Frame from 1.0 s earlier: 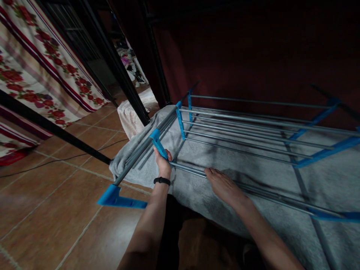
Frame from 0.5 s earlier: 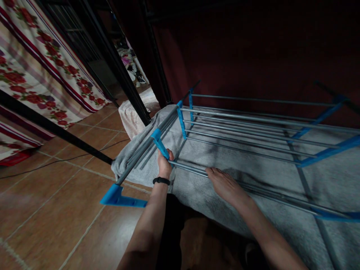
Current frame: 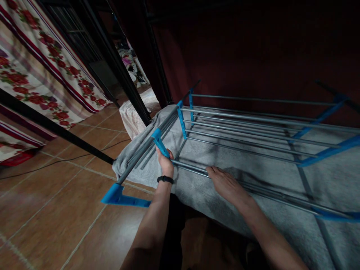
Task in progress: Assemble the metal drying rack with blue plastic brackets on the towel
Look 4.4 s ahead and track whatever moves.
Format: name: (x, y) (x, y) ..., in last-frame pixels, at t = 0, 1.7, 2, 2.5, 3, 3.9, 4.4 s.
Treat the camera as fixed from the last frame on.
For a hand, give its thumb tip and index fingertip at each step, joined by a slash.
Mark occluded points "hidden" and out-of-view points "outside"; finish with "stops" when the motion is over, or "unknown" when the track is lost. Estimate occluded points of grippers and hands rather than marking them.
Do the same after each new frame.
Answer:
left hand: (156, 148)/(168, 155) (156, 150)/(166, 155) (158, 149)/(167, 155) (158, 149)/(167, 155) (158, 151)/(168, 155) (171, 160)/(169, 153) (172, 160)/(170, 153)

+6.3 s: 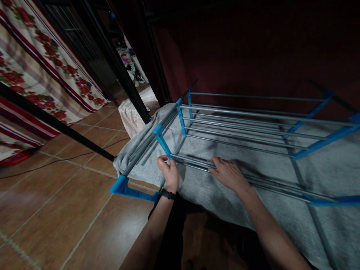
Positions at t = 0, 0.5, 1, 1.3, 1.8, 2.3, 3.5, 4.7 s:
silver metal rod: (242, 175) (239, 172) (237, 172) (236, 173) (236, 172) stops
left hand: (171, 160)/(169, 159) (217, 165)/(216, 164) (230, 169)/(222, 169) (229, 168)/(222, 169) (229, 167)/(222, 168) (227, 166)/(221, 169) (229, 168)/(224, 171) (229, 170)/(226, 170)
right hand: (211, 169)/(212, 165) (223, 172)/(224, 166) (233, 176)/(236, 174) (233, 175)/(235, 174) (232, 175)/(234, 173) (233, 175)/(236, 175) (233, 174)/(234, 176) (237, 174)/(231, 174)

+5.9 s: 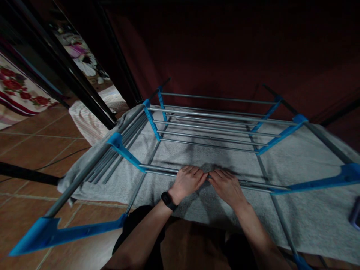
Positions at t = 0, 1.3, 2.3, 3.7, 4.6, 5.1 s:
left hand: (206, 176)/(200, 178) (125, 163)/(135, 158) (122, 159)/(135, 160) stops

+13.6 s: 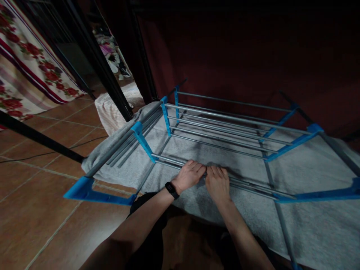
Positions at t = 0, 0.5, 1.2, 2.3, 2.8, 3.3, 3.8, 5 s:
silver metal rod: (218, 173) (219, 173) (220, 175) (218, 173) (208, 170) (207, 170) (211, 171) (220, 173)
left hand: (201, 172)/(203, 173) (202, 173)/(202, 173) (201, 174)/(202, 174) (204, 175)/(200, 172) (202, 171)/(199, 169) (203, 172)/(199, 170) (203, 173)/(201, 167) (151, 154)/(152, 152)

